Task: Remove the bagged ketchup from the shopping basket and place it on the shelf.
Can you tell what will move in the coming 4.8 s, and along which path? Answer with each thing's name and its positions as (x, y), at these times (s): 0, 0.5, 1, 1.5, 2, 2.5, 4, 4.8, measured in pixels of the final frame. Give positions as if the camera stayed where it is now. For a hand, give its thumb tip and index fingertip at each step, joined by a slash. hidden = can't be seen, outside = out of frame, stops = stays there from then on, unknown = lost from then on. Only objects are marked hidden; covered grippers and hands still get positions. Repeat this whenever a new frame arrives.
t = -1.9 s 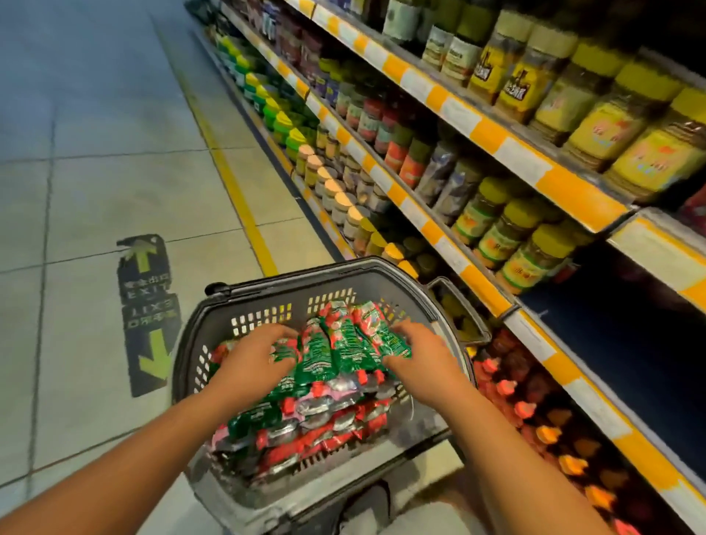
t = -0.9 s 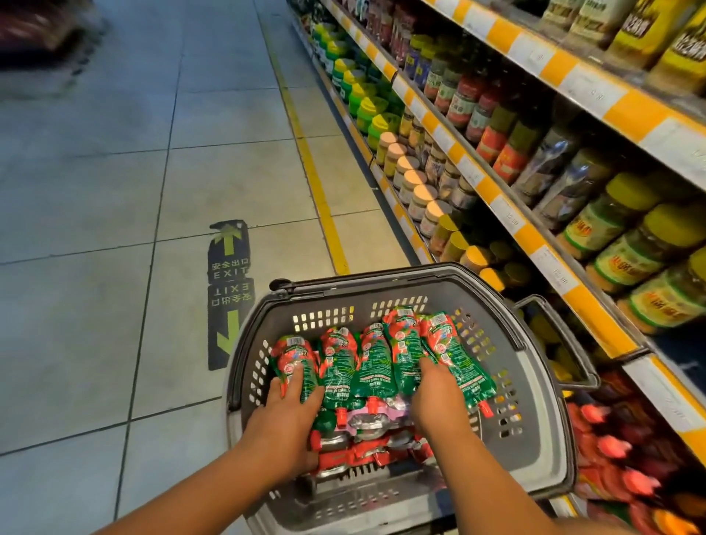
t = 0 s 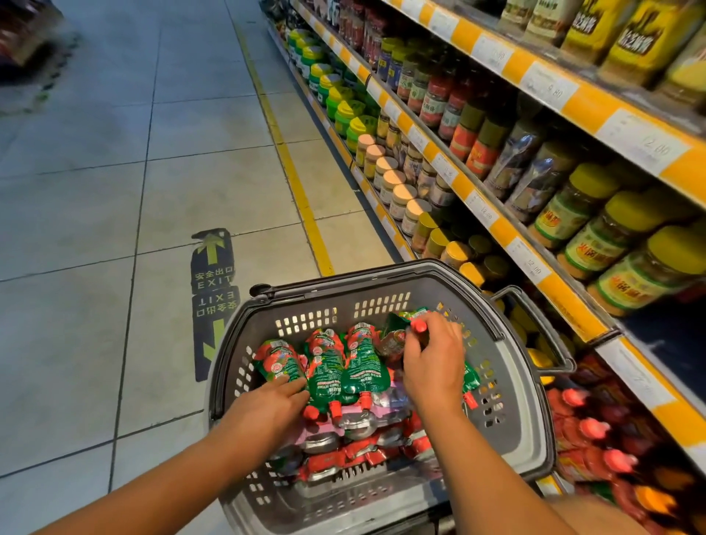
green ketchup pouch with red cap: (281, 366) (274, 342) (384, 343) outside outside hidden outside outside
green ketchup pouch with red cap: (399, 336) (417, 344) (501, 370) outside hidden hidden hidden hidden
left hand: (303, 418)/(317, 381) (251, 312)/(262, 302) (345, 285)/(355, 291) (602, 339)/(619, 363) outside outside outside outside
right hand: (412, 329)/(411, 330) (445, 323)/(452, 321) (559, 342)/(564, 340) outside unknown

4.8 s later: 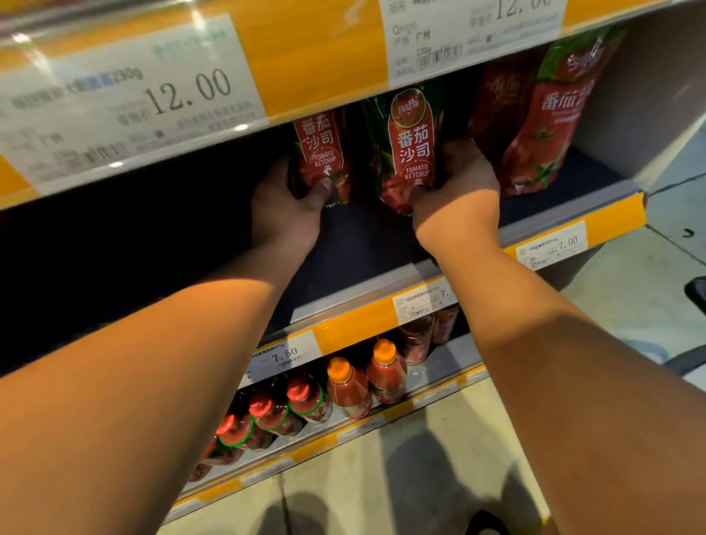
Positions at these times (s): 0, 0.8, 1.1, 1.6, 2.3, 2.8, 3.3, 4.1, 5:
green ketchup pouch with red cap: (321, 149) (312, 174) stops
green ketchup pouch with red cap: (410, 141) (413, 156) stops
left hand: (328, 177)/(306, 158) (255, 227)/(247, 213) outside unknown
right hand: (414, 183)/(430, 152) (331, 226)/(329, 214) (54, 414)/(56, 326) unknown

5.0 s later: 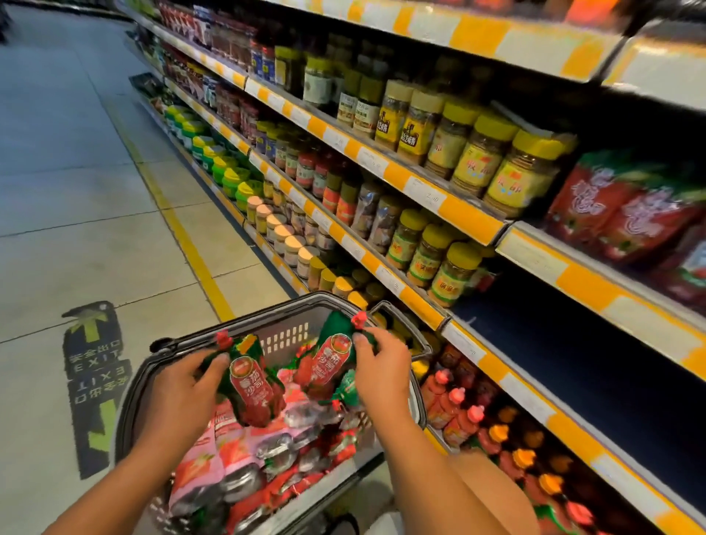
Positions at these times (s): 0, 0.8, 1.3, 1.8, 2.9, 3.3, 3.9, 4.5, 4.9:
green ketchup pouch with red cap: (249, 381) (562, 396) outside outside outside outside outside outside outside
green ketchup pouch with red cap: (329, 357) outside outside outside outside outside outside outside outside
left hand: (224, 354)/(232, 351) (553, 355)/(564, 370) (705, 460)/outside outside outside outside outside outside outside
right hand: (361, 332)/(355, 332) outside outside outside outside outside outside outside outside

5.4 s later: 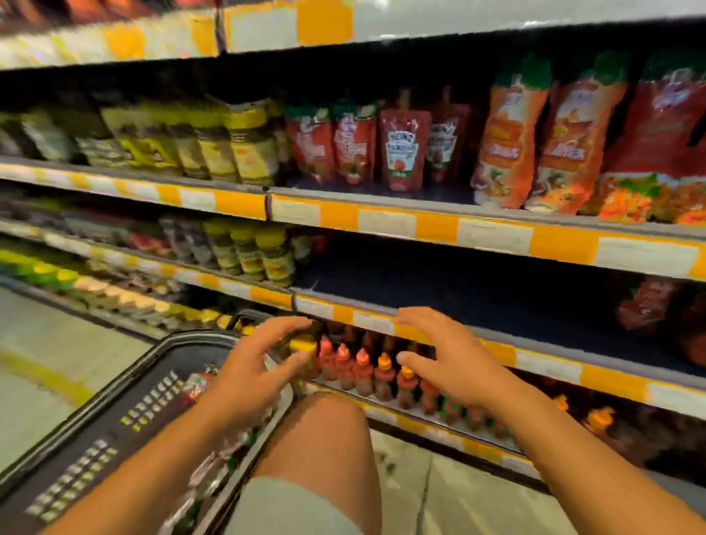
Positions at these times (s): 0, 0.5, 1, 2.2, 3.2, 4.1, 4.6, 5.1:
green ketchup pouch with red cap: hidden (236, 393) (236, 393) (224, 367) (340, 318) (691, 362) outside outside
green ketchup pouch with red cap: hidden (206, 419) (206, 419) (185, 396) (207, 340) (547, 325) (624, 310) (653, 316)
left hand: (307, 353)/(312, 323) (150, 430)/(152, 410) (212, 436)/(207, 409) (207, 398)/(210, 394) (181, 303)/(190, 308) (515, 278)/(522, 291) (598, 281)/(600, 259) (660, 287)/(629, 277)
right hand: (398, 354)/(393, 317) (241, 393)/(233, 361) (239, 413)/(234, 388) (216, 354)/(214, 354) (347, 289)/(348, 285) outside outside outside

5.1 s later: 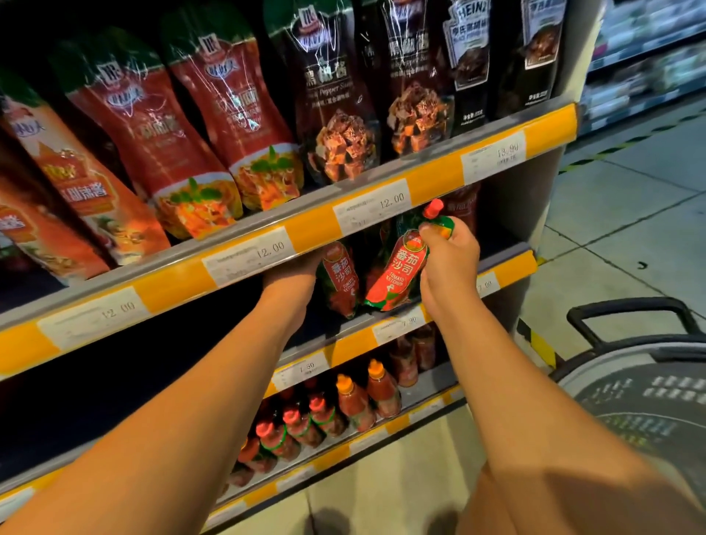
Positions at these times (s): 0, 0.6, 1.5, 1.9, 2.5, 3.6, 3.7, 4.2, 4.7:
green ketchup pouch with red cap: (404, 263) (375, 267) (391, 256) (391, 254) (386, 252) (394, 253) stops
left hand: (322, 252)/(308, 251) (343, 257)/(323, 244) (337, 284)/(300, 265) (339, 285)/(305, 268) (341, 286)/(306, 269) (322, 296)/(305, 272) (294, 308)/(290, 294) outside/(5, 505) outside
right hand: (421, 230)/(428, 236) (376, 240)/(392, 217) (390, 278)/(405, 244) (390, 276)/(400, 254) (384, 275)/(393, 250) (405, 266)/(424, 257) (403, 274)/(419, 276) (188, 430)/(180, 399) outside

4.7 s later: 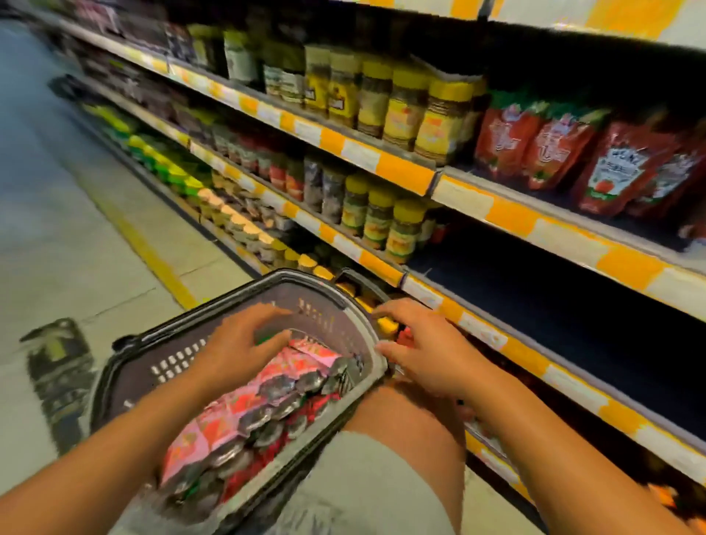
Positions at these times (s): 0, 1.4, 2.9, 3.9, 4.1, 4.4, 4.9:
pink ketchup pouch with green cap: (188, 447) (188, 419) (295, 342) (645, 399) (670, 375) (687, 362) (694, 360)
pink ketchup pouch with green cap: (292, 366) (270, 363) (425, 334) outside outside outside outside
left hand: (293, 334)/(296, 318) (193, 421)/(168, 398) (284, 340)/(293, 343) (601, 388)/(605, 384) (620, 377)/(624, 360) (637, 364)/(636, 338) (647, 369)/(655, 343)
right hand: (374, 343)/(371, 312) (273, 374)/(296, 360) (441, 352)/(437, 341) outside outside outside outside

